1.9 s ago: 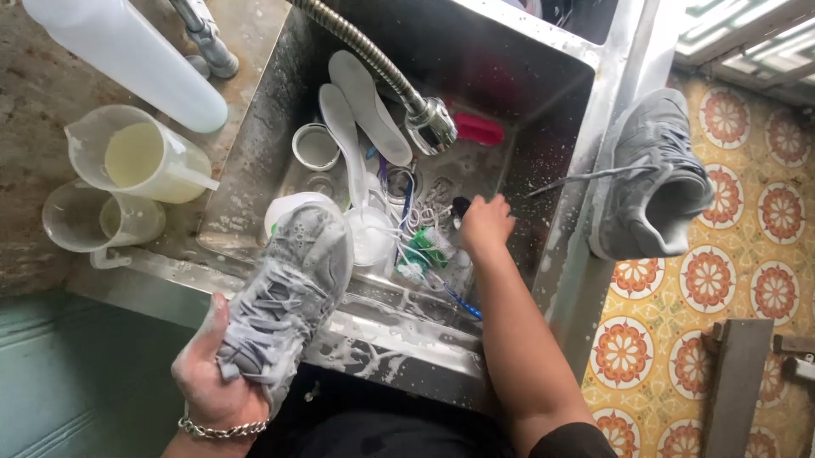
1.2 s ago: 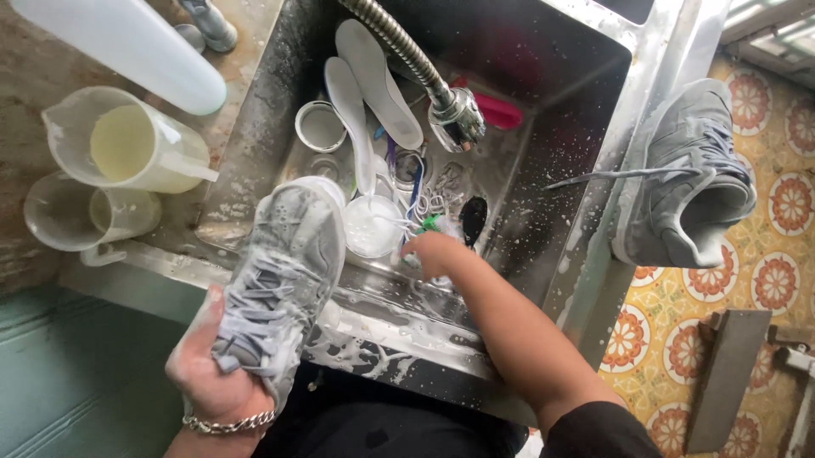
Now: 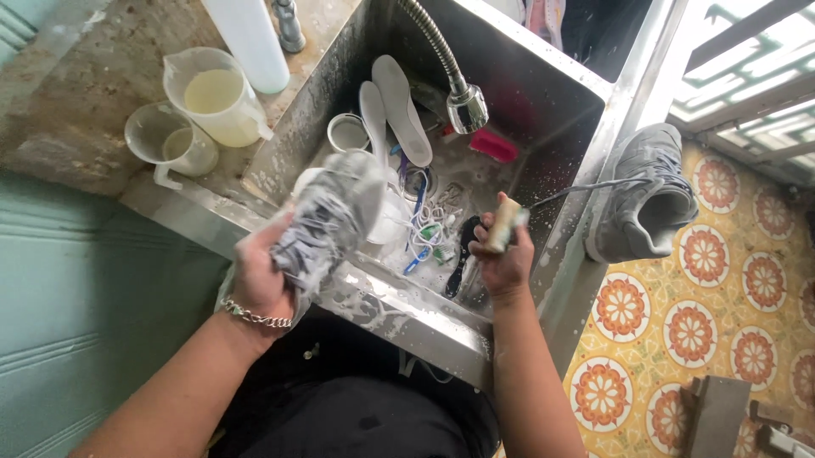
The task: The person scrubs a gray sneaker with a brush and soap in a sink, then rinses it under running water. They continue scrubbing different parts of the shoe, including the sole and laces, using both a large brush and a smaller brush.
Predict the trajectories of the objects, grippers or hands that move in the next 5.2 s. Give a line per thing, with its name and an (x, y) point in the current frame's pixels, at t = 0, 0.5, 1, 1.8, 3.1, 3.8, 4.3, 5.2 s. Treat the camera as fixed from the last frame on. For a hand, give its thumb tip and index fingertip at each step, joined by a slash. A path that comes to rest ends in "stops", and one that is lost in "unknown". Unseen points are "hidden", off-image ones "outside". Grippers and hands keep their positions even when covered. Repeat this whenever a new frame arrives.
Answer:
gray sneaker: (329, 223) (365, 260) (369, 262) (362, 265) (400, 293) (413, 295) (395, 306) (384, 310)
yellow and green sponge: (504, 225) (487, 232) (477, 236) (445, 264) hidden (470, 260) (419, 273) (423, 289)
left hand: (302, 205)/(336, 191) (399, 287)/(427, 267) (397, 298)/(420, 293) (394, 308)/(415, 311) (395, 307)/(411, 286) (400, 290)/(422, 273) (398, 294)/(418, 281) (399, 323)/(399, 318)
right hand: (517, 216)/(502, 194) (478, 239)/(483, 225) (473, 240)/(481, 229) (448, 263)/(439, 254) (489, 280)/(461, 262) (472, 253)/(465, 248) (411, 276)/(409, 266) (412, 282)/(415, 281)

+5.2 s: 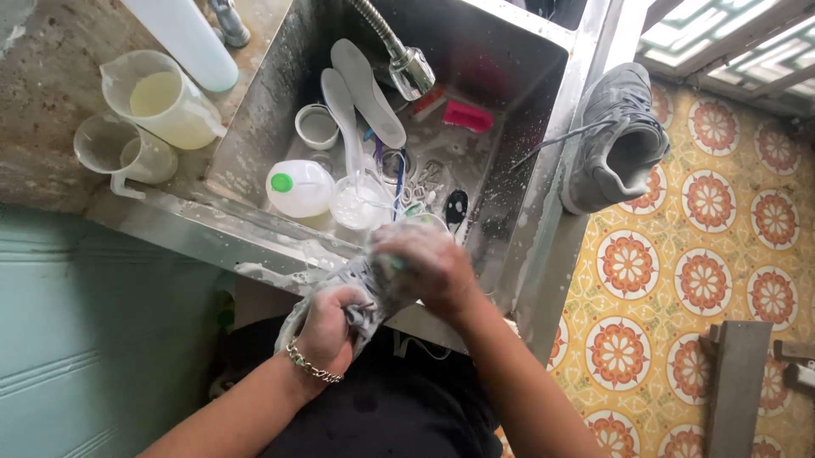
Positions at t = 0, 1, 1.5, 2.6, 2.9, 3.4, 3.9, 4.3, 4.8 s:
gray sneaker: (354, 290) (354, 276) (386, 266) (387, 264) (382, 261) (390, 243) (385, 268) (387, 267) (392, 261)
yellow and green sponge: (390, 263) (448, 276) (499, 245) (434, 242) (408, 275) (364, 331) (416, 250) (412, 268) (370, 346)
left hand: (372, 300)/(370, 296) (363, 322)/(371, 323) (362, 280)/(356, 294) (310, 216)/(374, 211) (308, 208)/(335, 191) (331, 199)/(369, 189) (307, 199)/(386, 193) (317, 204)/(397, 205) (317, 204)/(391, 210)
right hand: (372, 257)/(374, 255) (464, 285)/(446, 270) (494, 244)/(502, 234) (434, 240)/(425, 231) (405, 272)/(398, 271) (402, 273)/(391, 266) (378, 335)/(356, 322) (418, 279)/(413, 273) (405, 363)/(370, 346)

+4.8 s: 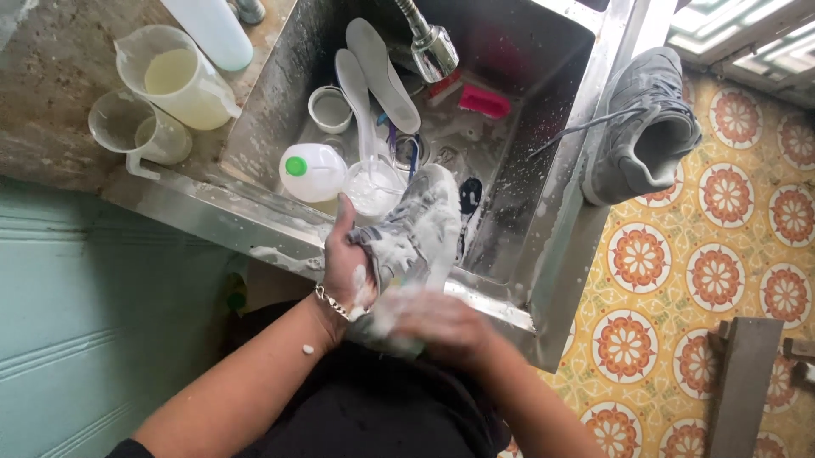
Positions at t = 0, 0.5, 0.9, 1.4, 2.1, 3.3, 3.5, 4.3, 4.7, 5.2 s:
gray sneaker: (410, 248) (404, 256) (408, 248) (404, 259) (428, 265) (384, 229) (396, 237) (400, 204) (391, 221) (393, 217)
yellow and green sponge: (388, 333) (445, 258) (398, 321) (452, 238) (488, 213) (402, 263) (455, 209) (536, 234) (426, 256) (398, 296)
left hand: (336, 188)/(410, 196) (345, 178)/(425, 192) (347, 177)/(420, 187) (347, 180)/(416, 192) (383, 198)/(452, 208) (468, 278)/(436, 288) (478, 285)/(466, 287) (396, 258)/(401, 249) (376, 185)/(413, 186) (403, 289)/(404, 242)
right hand: (424, 351)/(387, 333) (427, 269)/(433, 257) (456, 247)/(450, 238) (442, 257)/(440, 242) (481, 216)/(484, 205) (391, 273)/(389, 254) (458, 220)/(447, 213) (517, 230)/(539, 231) (419, 260)/(421, 245) (388, 299)/(391, 293)

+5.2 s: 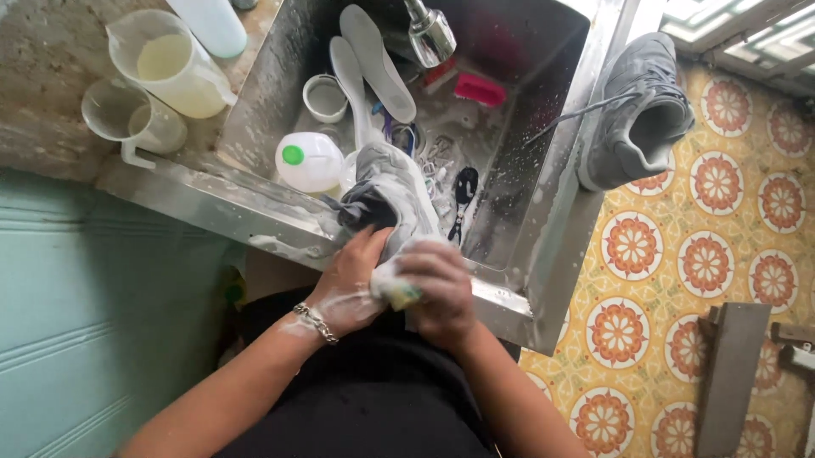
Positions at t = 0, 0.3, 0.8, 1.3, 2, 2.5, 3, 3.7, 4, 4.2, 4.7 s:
gray sneaker: (392, 210) (397, 219) (399, 222) (414, 217) (426, 220) (432, 215) (395, 209) (325, 264) (320, 241) (321, 230) (355, 217)
yellow and green sponge: (399, 289) (452, 254) (463, 259) (443, 283) (501, 248) (473, 265) (465, 189) (408, 181) stops
black scrub brush: (465, 192) (465, 192) (465, 192) (465, 192) (465, 192) (465, 192) (465, 192) (465, 185) (400, 153) (411, 170) (440, 219)
left hand: (404, 282)/(403, 235) (417, 289)/(422, 252) (429, 285)/(423, 243) (432, 285)/(439, 235) (461, 279)/(463, 237) (445, 289)/(450, 220) (393, 262)/(383, 201) (343, 359)/(287, 294) (335, 329)/(296, 281) (344, 317)/(313, 267) (400, 292)/(380, 274)
right hand: (389, 290)/(392, 284) (444, 251)/(441, 247) (461, 255)/(462, 253) (442, 277)/(448, 279) (501, 237)/(503, 245) (471, 263)/(479, 266) (469, 191)/(495, 166) (461, 198)/(480, 192) (429, 176)/(415, 160) (391, 206)/(376, 203) (472, 251)/(470, 243)

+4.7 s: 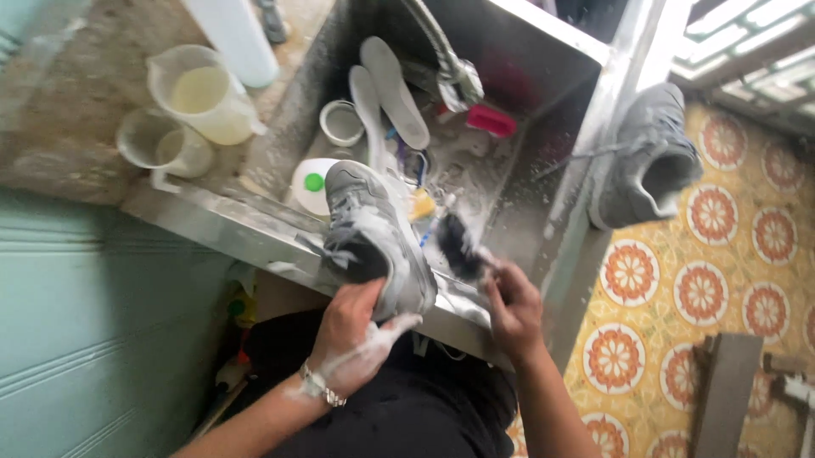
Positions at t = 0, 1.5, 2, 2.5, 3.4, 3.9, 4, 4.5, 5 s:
gray sneaker: (377, 242) (395, 232) (445, 187) (466, 176) (456, 166) (451, 161) (453, 159) (458, 157) (430, 191)
black scrub brush: (461, 248) (457, 322) (528, 177) (561, 144) (562, 140) (563, 144) (564, 143) (584, 151) (554, 157)
flexible metal faucet with spray head: (460, 85) (460, 85) (460, 85) (460, 85) (460, 85) (447, 113) (445, 116) (448, 101) (448, 101)
left hand: (419, 319)/(399, 300) (412, 306)/(400, 266) (435, 259)/(431, 220) outside (406, 82)/(411, 2) (441, 94)/(445, 65) (441, 105)/(442, 69) (429, 185)/(413, 182) (433, 238)/(422, 228)
right hand: (488, 278)/(485, 270) (434, 313)/(450, 320) (466, 198)/(465, 199) (478, 178)/(515, 173) (462, 171)/(477, 161) (458, 173)/(472, 158) (462, 170)/(474, 160) (477, 165)/(486, 165) (468, 177)/(470, 184)

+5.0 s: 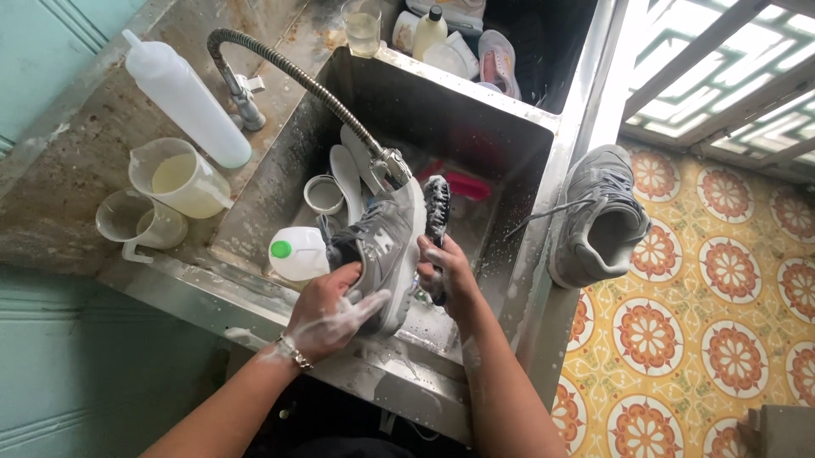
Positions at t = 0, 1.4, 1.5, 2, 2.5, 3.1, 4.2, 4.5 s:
gray sneaker: (385, 252) (418, 216) (424, 216) (445, 217) (455, 218) (452, 227) (394, 251) (318, 244)
black scrub brush: (436, 214) (520, 219) (527, 221) (531, 217) (524, 210) (498, 213) (465, 219) (406, 254)
left hand: (386, 298)/(376, 288) (353, 241)/(355, 241) (357, 242)/(358, 242) (396, 233)/(399, 240) (414, 218)/(409, 214) (278, 114)/(274, 112) (372, 295)/(381, 249) (315, 282)/(303, 240)
right hand: (422, 237)/(426, 244) (464, 212)/(482, 214) (469, 214)/(491, 215) (461, 208)/(488, 228) (463, 211)/(497, 225) (460, 213)/(494, 236) (433, 218)/(440, 235) (409, 290)/(410, 270)

